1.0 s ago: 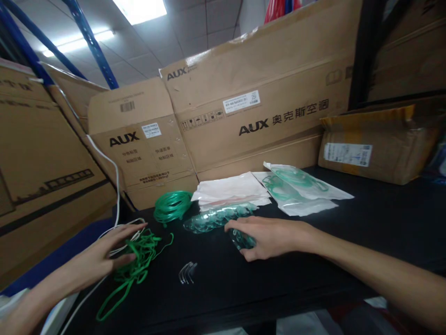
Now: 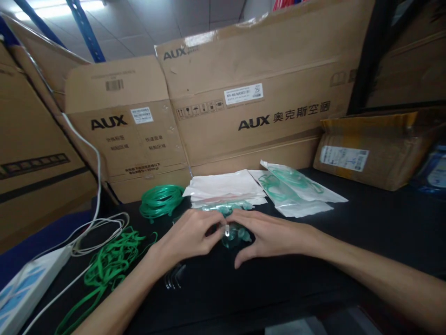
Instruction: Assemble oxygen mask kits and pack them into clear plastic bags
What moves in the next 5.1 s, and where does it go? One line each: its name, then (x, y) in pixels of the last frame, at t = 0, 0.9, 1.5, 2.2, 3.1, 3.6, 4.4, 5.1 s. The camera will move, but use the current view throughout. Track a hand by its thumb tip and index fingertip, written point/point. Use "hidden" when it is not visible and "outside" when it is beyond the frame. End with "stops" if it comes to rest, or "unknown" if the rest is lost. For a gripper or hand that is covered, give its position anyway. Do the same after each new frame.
clear green oxygen mask: (237, 235) (238, 224) (233, 219) (234, 227) (239, 231) stops
small metal nose clip: (227, 231) (230, 226) (224, 221) (228, 226) (230, 223) (229, 224) (225, 225) (228, 227)
left hand: (223, 228)/(223, 232) (229, 216)/(225, 224) (224, 212)/(227, 224) (228, 222)/(225, 232) (234, 232)/(233, 219) (234, 233)/(231, 220) (229, 234)/(231, 216) (227, 235)/(234, 221)
right hand: (235, 266)/(222, 229) (235, 231)/(226, 227) (230, 225)/(221, 215) (227, 225)/(215, 221) (231, 227)/(224, 235) (231, 227)/(228, 235) (229, 245)/(226, 239) (229, 236)/(228, 241)

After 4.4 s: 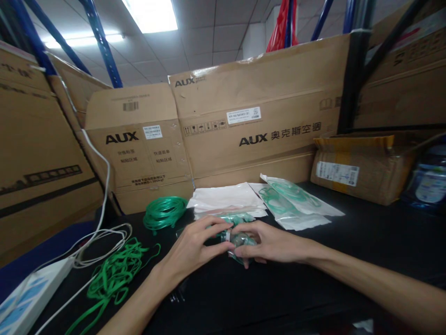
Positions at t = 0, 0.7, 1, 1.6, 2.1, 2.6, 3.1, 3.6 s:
clear green oxygen mask: (241, 246) (241, 243) (241, 245) (241, 250) (240, 259) (257, 193) (251, 209) (245, 219)
small metal nose clip: (229, 236) (231, 239) (229, 239) (215, 224) (192, 284) hidden hidden hidden
left hand: (232, 246)/(234, 228) (231, 246)/(237, 233) (231, 249)/(236, 235) (216, 230)/(222, 220) (197, 300)/(201, 271) (205, 252)/(209, 232) (236, 222)/(241, 215) (232, 222)/(237, 217)
right hand: (233, 256)/(230, 251) (233, 247)/(231, 253) (235, 251)/(238, 260) (243, 254)/(245, 259) (243, 268)/(240, 268) (253, 200)/(243, 190) (251, 214)/(245, 204) (251, 221)/(243, 215)

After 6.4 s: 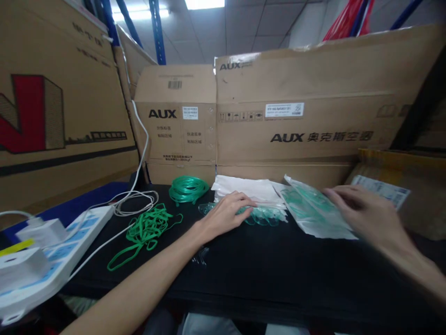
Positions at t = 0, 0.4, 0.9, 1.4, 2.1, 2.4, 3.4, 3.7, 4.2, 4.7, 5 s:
clear plastic bag with white backing: (317, 207) (310, 205) (311, 178) (234, 175) (234, 170) (234, 170) (239, 170) (239, 165) (240, 166) stops
coiled green oxygen tubing: (314, 204) (303, 203) (271, 188) (232, 171) (230, 168) (231, 167) (238, 168) (238, 164) (238, 166) stops
oxygen mask with green strap: hidden hidden hidden (238, 160) (234, 157) (235, 156) (243, 155) (243, 152) (245, 152) stops
left hand: (252, 211)/(258, 209) (253, 210)/(259, 210) (280, 202)/(283, 197) (246, 177)/(246, 176) (247, 180)/(241, 176) (247, 180)/(240, 174) (252, 186)/(246, 186) (253, 184)/(243, 193) (253, 187)/(246, 193) (256, 189)/(248, 193) (255, 190)/(247, 200)
right hand: (318, 193)/(321, 191) (305, 194)/(311, 193) (318, 141)/(316, 147) (274, 186)/(264, 182) (278, 177)/(277, 175) (280, 177)/(276, 175) (274, 181)/(271, 185) (276, 178)/(274, 176) (279, 179)/(280, 170) (278, 177)/(274, 175) (277, 177)/(272, 176)

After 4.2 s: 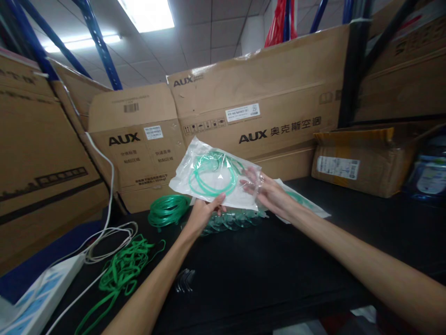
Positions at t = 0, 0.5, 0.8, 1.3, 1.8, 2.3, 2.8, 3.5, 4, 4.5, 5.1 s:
clear plastic bag with white backing: (216, 174) (220, 178) (219, 175) (220, 177) (223, 179) (229, 182) (234, 186) (217, 182) (209, 177) (222, 188) (232, 192)
coiled green oxygen tubing: (213, 175) (218, 177) (217, 176) (217, 178) (222, 180) (228, 181) (234, 184) (241, 185) (284, 165) (280, 169) (284, 172)
oxygen mask with green strap: (212, 162) (216, 165) (214, 164) (214, 165) (218, 167) (226, 169) (229, 174) (235, 176) (277, 160) stops
left hand: (226, 194)/(222, 202) (229, 196)/(225, 201) (229, 197)/(224, 208) (230, 198)/(226, 206) (232, 201)/(226, 213) (237, 203)/(231, 200) (208, 183)/(219, 190) (190, 183)/(195, 183) (190, 182)/(194, 182) (208, 181)/(213, 197) (226, 199)/(224, 195)
right hand: (249, 180)/(249, 171) (250, 178)/(247, 176) (248, 177)/(245, 178) (245, 184)/(246, 171) (244, 184)/(242, 187) (243, 187)/(246, 190) (247, 180)/(247, 183) (256, 170)/(255, 176) (300, 147)/(297, 155) (296, 146)/(291, 153) (290, 149)/(288, 155)

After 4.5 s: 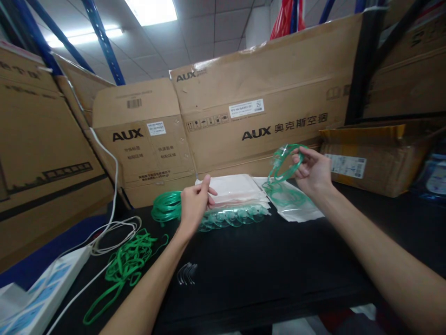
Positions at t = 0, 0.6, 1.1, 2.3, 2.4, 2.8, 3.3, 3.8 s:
clear plastic bag with white backing: (224, 185) (235, 189) (228, 189) stops
coiled green oxygen tubing: (284, 167) (288, 170) (272, 175) (266, 278) (267, 279) (247, 269) (249, 267) (258, 268)
oxygen mask with green strap: (279, 159) (282, 155) (256, 162) (230, 274) (230, 272) (232, 267) (233, 266) (239, 270)
left hand: (211, 179)/(215, 194) (228, 197)/(226, 193) (239, 191)/(236, 186) (251, 306)/(254, 273) (252, 309)/(251, 271) (254, 300)/(240, 269) (244, 271)/(247, 272) (250, 277)/(256, 272)
right hand: (300, 144)/(295, 151) (294, 147)/(292, 152) (279, 158)/(277, 164) (249, 245)/(244, 242) (252, 240)/(241, 225) (258, 289)/(258, 298) (263, 271)/(259, 286) (271, 280)/(273, 299)

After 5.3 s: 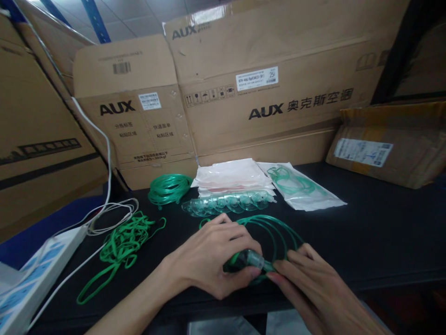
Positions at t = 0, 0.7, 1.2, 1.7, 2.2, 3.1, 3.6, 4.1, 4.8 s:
coiled green oxygen tubing: (268, 247) (260, 253) (257, 261) (294, 232) (247, 176) (236, 175) (237, 182) (234, 194) (229, 215)
oxygen mask with green strap: (243, 261) (222, 225) (225, 222) (240, 243) (239, 247) stops
left hand: (255, 272)/(260, 260) (231, 228)/(234, 217) (239, 232)/(237, 215) (252, 263)/(251, 231) (233, 183)/(228, 173) (216, 176)/(216, 167) (212, 177)/(224, 183) (219, 176)/(219, 192) (235, 194)/(237, 190)
right hand: (276, 269)/(274, 285) (276, 268)/(271, 268) (284, 307)/(266, 289) (329, 252)/(310, 234) (253, 145)/(257, 156) (257, 150)/(253, 162) (255, 153)/(251, 169) (247, 160)/(255, 180) (235, 180)/(246, 194)

